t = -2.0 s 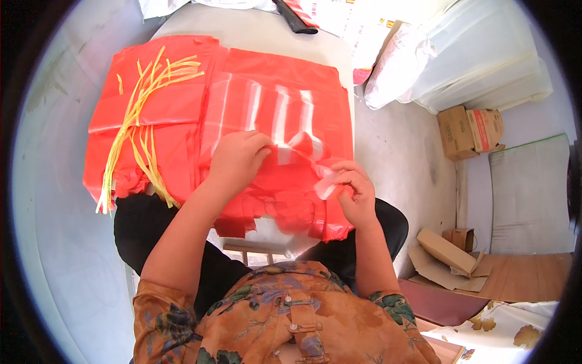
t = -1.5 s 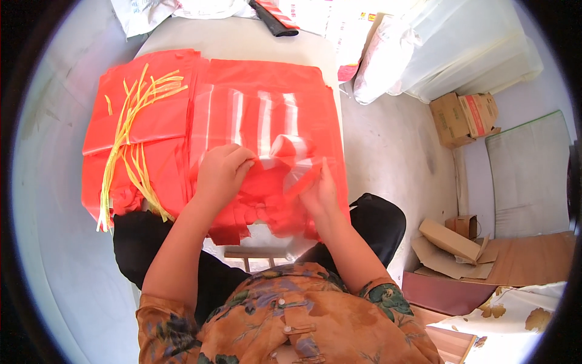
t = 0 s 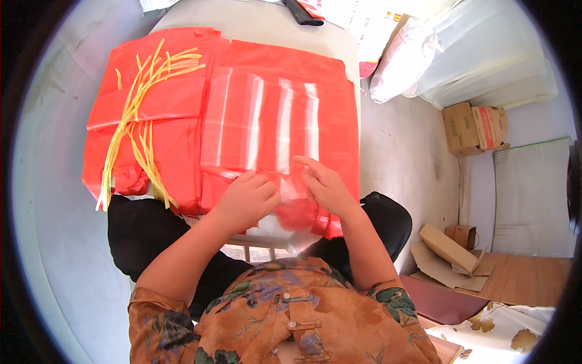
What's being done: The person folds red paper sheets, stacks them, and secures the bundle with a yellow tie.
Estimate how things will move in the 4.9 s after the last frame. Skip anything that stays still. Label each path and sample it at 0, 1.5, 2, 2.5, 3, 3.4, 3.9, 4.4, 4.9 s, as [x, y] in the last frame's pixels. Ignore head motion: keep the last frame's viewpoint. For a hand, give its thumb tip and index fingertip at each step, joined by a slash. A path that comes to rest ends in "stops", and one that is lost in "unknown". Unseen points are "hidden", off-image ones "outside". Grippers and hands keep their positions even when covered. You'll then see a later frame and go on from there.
left hand: [267, 205]/[273, 196] [269, 191]/[274, 176] [233, 158]/[228, 132] [229, 146]/[227, 133] [225, 141]/[223, 131] [242, 153]/[240, 138] [265, 179]/[277, 160] stops
right hand: [305, 175]/[294, 163] [284, 189]/[281, 179] [288, 154]/[294, 161] [308, 148]/[306, 135] [315, 152]/[317, 142] [321, 133]/[327, 118] [297, 96]/[299, 87] [303, 87]/[303, 75] [281, 104]/[283, 79]

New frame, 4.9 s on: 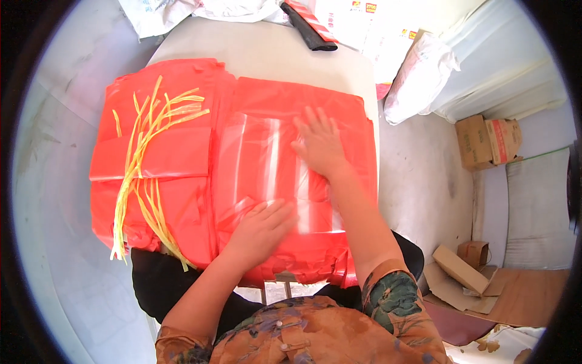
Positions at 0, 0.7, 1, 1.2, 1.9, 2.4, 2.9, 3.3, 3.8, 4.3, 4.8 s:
red and white striped plastic sheets: [280, 177] [281, 178] [279, 188] [282, 184] [277, 215] [282, 185] [280, 181] [284, 180] [281, 178] [280, 175] [282, 172]
right hand: [295, 149]/[296, 120] [322, 180]/[322, 171] [306, 211]/[306, 202] [310, 189]/[314, 172] [354, 212]/[338, 208] [298, 172]/[291, 163] [286, 145]/[292, 126] [297, 139]/[300, 131] [276, 202]/[269, 181] [256, 173]/[248, 147] [241, 167]/[235, 139]

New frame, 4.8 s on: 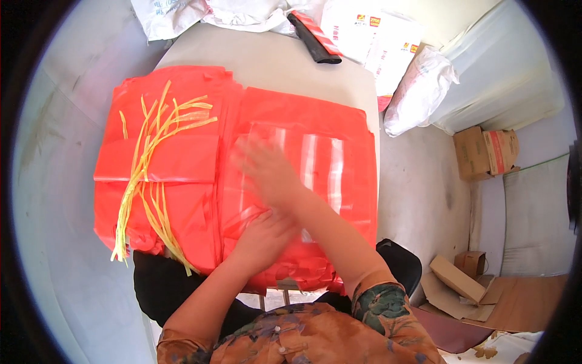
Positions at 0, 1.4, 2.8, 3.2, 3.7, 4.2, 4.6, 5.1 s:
red and white striped plastic sheets: [286, 182] [289, 200] [293, 203] [291, 201] [291, 203] [296, 213] [292, 211] [296, 207]
left hand: [284, 240]/[297, 225] [246, 231]/[248, 216] [244, 220]/[238, 206] [278, 241]/[281, 212] [251, 234]/[256, 211] [280, 233]/[281, 205] [282, 239]/[280, 201] [282, 234]/[280, 197]
right hand: [246, 175]/[241, 148] [332, 231]/[322, 222] [345, 195]/[350, 182] [297, 236]/[292, 205] [336, 223]/[325, 202] [288, 226]/[285, 201] [300, 230]/[300, 193] [336, 222]/[347, 185]

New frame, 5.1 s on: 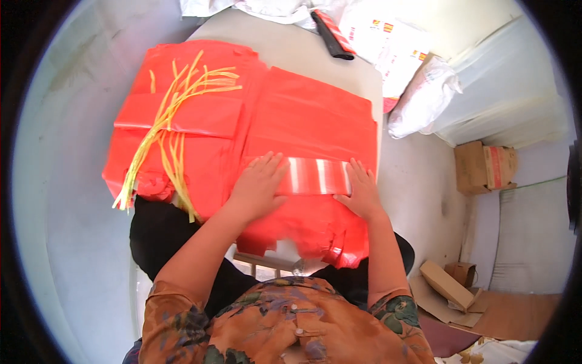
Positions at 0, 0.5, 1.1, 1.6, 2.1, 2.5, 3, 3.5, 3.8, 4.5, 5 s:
red and white striped plastic sheets: [300, 176] [302, 175] [314, 181] [296, 173] [296, 171] [295, 171] [294, 175] [294, 175] [291, 177] [279, 174] [285, 174]
left hand: [285, 198]/[287, 162] [268, 185]/[278, 167] [278, 194]/[284, 186] [262, 198]/[270, 174] [276, 201]/[281, 178] [275, 205]/[274, 198] [277, 211]/[274, 201] [275, 214]/[274, 201] [265, 218]/[271, 206] [277, 231]/[280, 220] [165, 161]/[153, 154]
right hand: [335, 196]/[349, 163] [352, 189]/[348, 170] [366, 149]/[364, 145] [298, 163]/[297, 151] [299, 180]/[293, 163] [292, 194]/[285, 174] [328, 168]/[332, 152] [317, 177]/[320, 171] [302, 192]/[317, 167] [277, 191]/[307, 150] [284, 190]/[311, 152]

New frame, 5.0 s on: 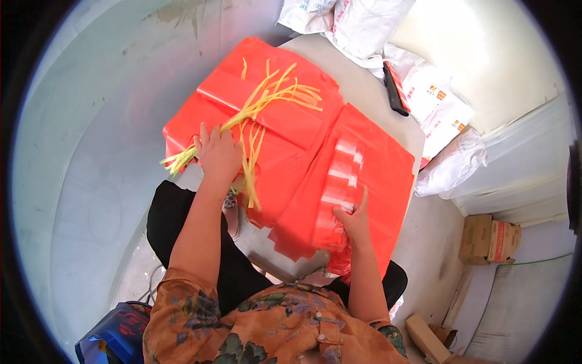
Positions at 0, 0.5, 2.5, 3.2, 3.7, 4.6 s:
red and white striped plastic sheets: [338, 196] [346, 197] [342, 204] [338, 207] stops
single yellow tie: hidden [298, 160] [327, 195] [343, 195] [346, 197] [336, 202]
bunch of yellow ties: [247, 111] [296, 137] [305, 135] stops
left hand: [238, 142]/[227, 131] [293, 172]/[291, 165] [334, 191]/[334, 186] [342, 200]/[344, 190] [340, 202]/[336, 200] [324, 193]/[321, 189]
right hand: [335, 208]/[363, 185] [348, 207]/[348, 194] [373, 210]/[364, 209] [333, 205]/[331, 201] [344, 204]/[346, 196] [347, 213]/[349, 202]

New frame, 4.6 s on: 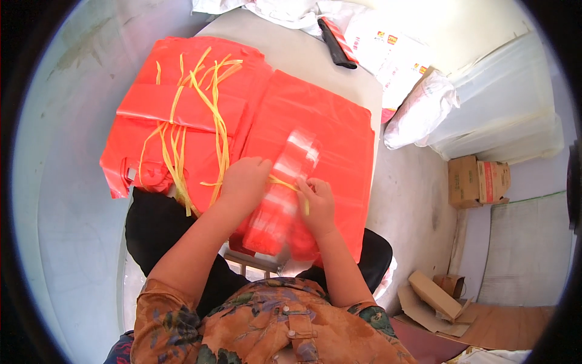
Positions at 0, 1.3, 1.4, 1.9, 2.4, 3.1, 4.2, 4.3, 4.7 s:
red and white striped plastic sheets: [282, 191] [283, 197] [280, 197] [281, 196] [282, 196] [289, 188] [281, 184] [281, 183] [282, 179]
single yellow tie: [282, 183] [289, 176] [285, 177] [287, 180] [283, 186] [283, 173] [271, 173] [271, 173] [283, 169]
left hand: [266, 177]/[261, 174] [281, 184]/[278, 183] [280, 184]/[274, 184] [280, 185]/[276, 182] [275, 180]/[271, 181] [279, 176]/[280, 173] [281, 184]/[276, 165] stops
right hand: [300, 192]/[298, 180] [285, 189]/[285, 181] [284, 188]/[283, 176] [286, 186]/[287, 178] [289, 189]/[293, 175] [305, 193]/[314, 168] [274, 174]/[275, 154] [274, 173]/[273, 155] [296, 191]/[311, 170]

